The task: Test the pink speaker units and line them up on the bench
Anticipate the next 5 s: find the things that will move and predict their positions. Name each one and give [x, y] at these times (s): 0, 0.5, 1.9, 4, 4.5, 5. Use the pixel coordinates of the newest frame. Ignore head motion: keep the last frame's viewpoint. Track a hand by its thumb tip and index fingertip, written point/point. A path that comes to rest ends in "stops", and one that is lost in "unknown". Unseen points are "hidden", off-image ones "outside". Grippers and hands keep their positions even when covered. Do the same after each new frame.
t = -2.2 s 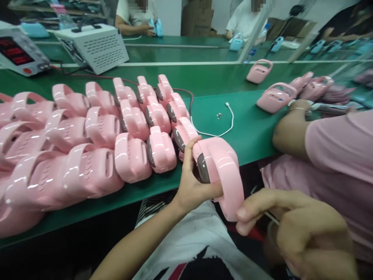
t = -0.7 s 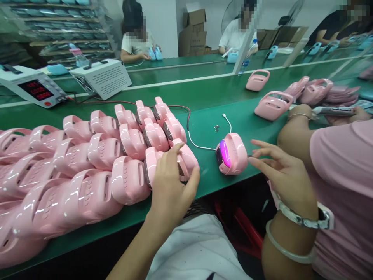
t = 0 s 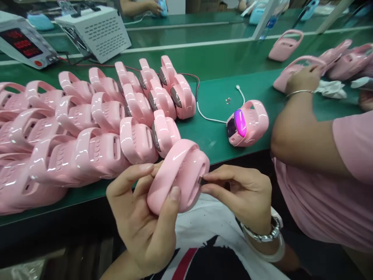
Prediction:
pink speaker with handle: [178, 177] [173, 190] [183, 211] [222, 133] [211, 128] [211, 130]
left hand: [176, 188]/[146, 166] [170, 206]/[151, 187] [182, 201]/[179, 202] [223, 132]/[215, 115] [211, 122]/[202, 116] [211, 125]/[198, 114]
right hand: [199, 186]/[203, 182] [186, 199]/[187, 199] [204, 215]/[189, 164] unknown

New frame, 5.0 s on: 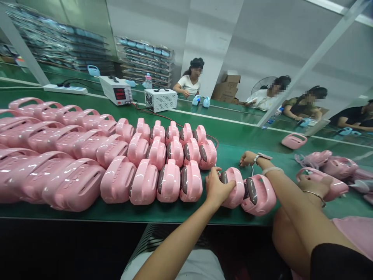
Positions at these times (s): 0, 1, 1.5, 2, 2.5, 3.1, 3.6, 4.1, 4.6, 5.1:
pink speaker with handle: [191, 182] [191, 182] [192, 178] [188, 207] [189, 212] [185, 218] [185, 217] [185, 218] [185, 221] [186, 223]
left hand: [232, 183]/[222, 170] [222, 184]/[231, 174] [206, 189]/[204, 165] [192, 218]/[194, 196] [200, 228]/[197, 202] [197, 230]/[198, 205] stops
right hand: [235, 159]/[237, 160] [238, 167]/[241, 166] [239, 167]/[241, 167] [238, 165]/[246, 165] [225, 226]/[236, 209] [209, 225]/[219, 213] [207, 226]/[212, 218] [202, 224]/[206, 224] stops

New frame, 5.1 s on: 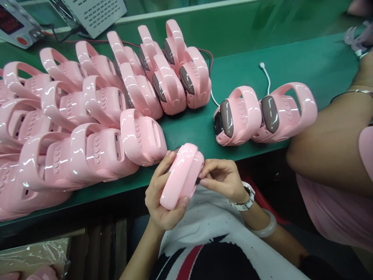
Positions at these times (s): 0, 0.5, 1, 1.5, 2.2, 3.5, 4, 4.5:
pink speaker with handle: [182, 176] [182, 175] [182, 176] [182, 176] [182, 176] [177, 178] [176, 182] [172, 186]
left hand: [186, 195]/[181, 172] [188, 194]/[181, 171] [188, 195]/[182, 172] [188, 195]/[180, 173] [188, 194]/[179, 171] [181, 183]/[176, 173] [180, 187]/[175, 174] [181, 195]/[176, 178]
right hand: [198, 183]/[200, 181] [197, 183]/[200, 181] [197, 183]/[207, 174] [196, 184]/[207, 174] [196, 183]/[209, 177] unknown

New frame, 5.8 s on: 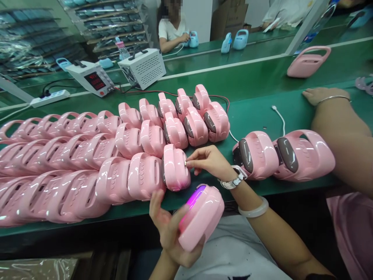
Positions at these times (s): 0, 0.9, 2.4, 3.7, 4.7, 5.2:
pink speaker with handle: [200, 216] [199, 217] [200, 216] [201, 215] [216, 210] [221, 166]
left hand: [197, 229]/[187, 205] [201, 232]/[192, 194] [202, 230]/[193, 195] [202, 230]/[193, 196] [219, 228]/[208, 205] [232, 176]/[221, 159]
right hand: [182, 165]/[186, 164] [185, 168]/[184, 161] [184, 163]/[186, 160] [182, 160]/[175, 150] [171, 154]/[175, 154] unknown

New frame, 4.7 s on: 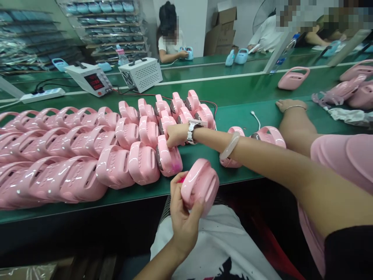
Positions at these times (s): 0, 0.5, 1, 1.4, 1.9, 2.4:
pink speaker with handle: [200, 187] [206, 154] [202, 154] stops
left hand: [201, 195]/[193, 180] [213, 161]/[205, 146] [188, 183]/[195, 180] [189, 182]/[195, 180] [187, 180]/[193, 180] [166, 177]/[168, 169]

